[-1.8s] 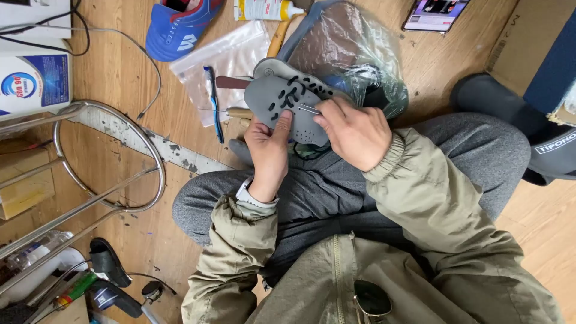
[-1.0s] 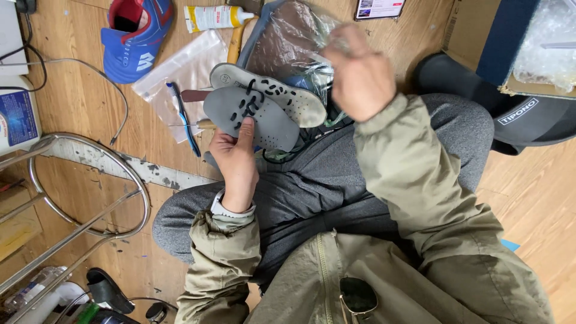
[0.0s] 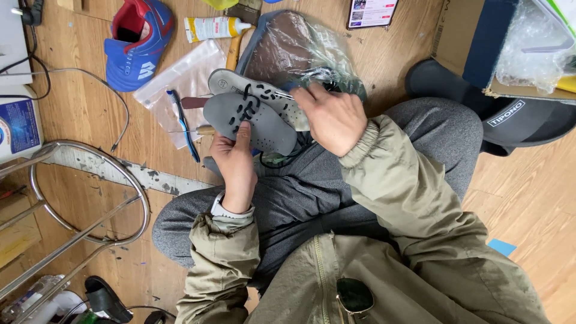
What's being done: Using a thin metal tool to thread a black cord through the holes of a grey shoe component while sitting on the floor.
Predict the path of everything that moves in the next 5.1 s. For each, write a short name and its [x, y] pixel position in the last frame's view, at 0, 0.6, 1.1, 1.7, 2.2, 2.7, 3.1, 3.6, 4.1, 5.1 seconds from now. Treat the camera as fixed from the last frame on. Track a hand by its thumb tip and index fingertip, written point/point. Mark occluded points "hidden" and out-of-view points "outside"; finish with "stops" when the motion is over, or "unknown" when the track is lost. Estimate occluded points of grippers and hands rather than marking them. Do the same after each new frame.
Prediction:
thin metal tweezers: [288, 96] [282, 103] [268, 123] [265, 120] [268, 119] [269, 120] [269, 120] [266, 120] stops
left hand: [245, 126]/[238, 116] [245, 124]/[238, 113] [240, 123]/[237, 112] [247, 123]/[249, 114] [242, 126]/[242, 116] [246, 126]/[247, 121] [249, 126]/[250, 120] [248, 129]/[249, 120] [251, 129]/[248, 116] [252, 128]/[248, 114]
right hand: [306, 103]/[302, 96] [297, 102]/[289, 104] [276, 127]/[273, 117] [278, 120]/[273, 116] [274, 122]/[280, 119] [280, 124]/[275, 129] [278, 119]/[280, 119] [274, 120]/[277, 120] [270, 125]/[272, 120] [268, 127]/[275, 124]

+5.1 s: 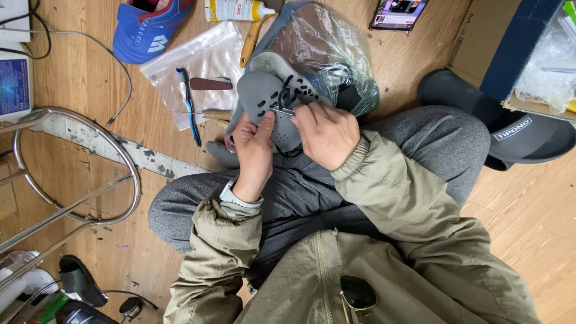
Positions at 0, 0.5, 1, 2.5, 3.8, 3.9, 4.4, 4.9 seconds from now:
grey perforated shoe piece laced with black cord: [270, 108] [272, 110] [271, 111] [272, 112] [280, 111] [280, 110] [282, 116] [279, 117]
thin metal tweezers: [288, 112] [287, 113] [286, 113] [288, 114] [293, 115] [293, 115] [298, 118] [291, 120]
left hand: [269, 114]/[266, 100] [267, 116]/[269, 105] [269, 117]/[268, 103] [267, 119]/[264, 102] [274, 116]/[277, 105] stops
right hand: [292, 114]/[297, 112] [291, 118]/[297, 117] [291, 116]/[299, 117] [298, 116]/[298, 116] [293, 118]/[298, 116] [298, 113]/[302, 117] [300, 120]/[305, 118] [294, 123]/[304, 127]

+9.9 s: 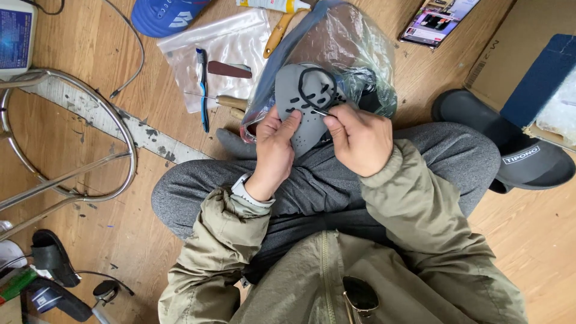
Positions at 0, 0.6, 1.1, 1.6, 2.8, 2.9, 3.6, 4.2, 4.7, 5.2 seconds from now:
thin metal tweezers: [323, 113] [335, 112] [328, 109] [328, 110] [329, 120] [331, 115] [329, 109] [324, 115] [324, 110] [319, 115]
left hand: [294, 111]/[298, 98] [292, 109]/[297, 98] [301, 109]/[304, 94] [303, 110]/[307, 99] [303, 113]/[309, 100] [301, 113]/[306, 101] [283, 104]/[285, 92] [284, 103]/[285, 93] [289, 106]/[288, 95] [294, 108]/[291, 99]
right hand: [328, 117]/[329, 118] [333, 115]/[335, 111] [330, 111]/[337, 109] [330, 110]/[337, 111] [335, 121]/[333, 144] [337, 117]/[334, 133] [338, 114]/[330, 110] [333, 119]/[327, 112] [332, 117]/[329, 106] [331, 117]/[323, 125]

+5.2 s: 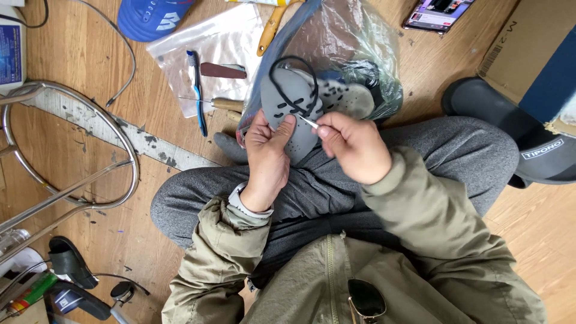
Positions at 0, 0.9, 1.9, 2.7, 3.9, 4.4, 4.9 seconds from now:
right hand: [323, 125]/[315, 133] [319, 121]/[322, 118] [319, 124]/[322, 122] [320, 127]/[318, 125] [324, 130]/[321, 149] stops

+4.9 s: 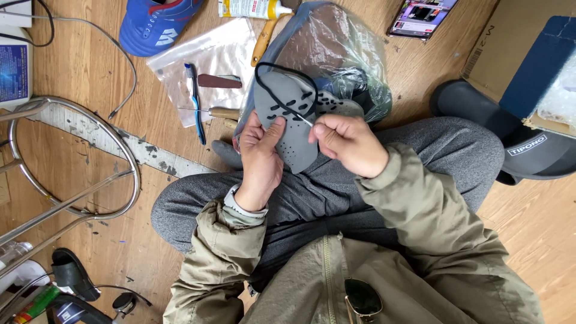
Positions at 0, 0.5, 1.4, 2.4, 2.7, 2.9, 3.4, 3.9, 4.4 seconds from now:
grey perforated shoe piece laced with black cord: [285, 119] [284, 119] [267, 120] [270, 121] [270, 122] [271, 121] [274, 120] [271, 118] [275, 114]
thin metal tweezers: [308, 122] [304, 127] [440, 57] [438, 39] [365, 69] [386, 57] [422, 34] [324, 101] [312, 116]
left hand: [277, 116]/[275, 107] [275, 117]/[272, 104] [258, 119]/[256, 106] [259, 119]/[257, 109] [259, 120]/[258, 108] [261, 118]/[260, 108] [264, 118]/[261, 109] [261, 116]/[255, 103] [266, 119]/[262, 103]
right hand: [319, 126]/[312, 145] [315, 129]/[309, 150] [433, 51]/[443, 28] [420, 32]/[424, 23] [365, 86]/[352, 80] [378, 70]/[369, 62] [409, 50]/[399, 33] [327, 111]/[330, 96] [317, 122]/[316, 112]

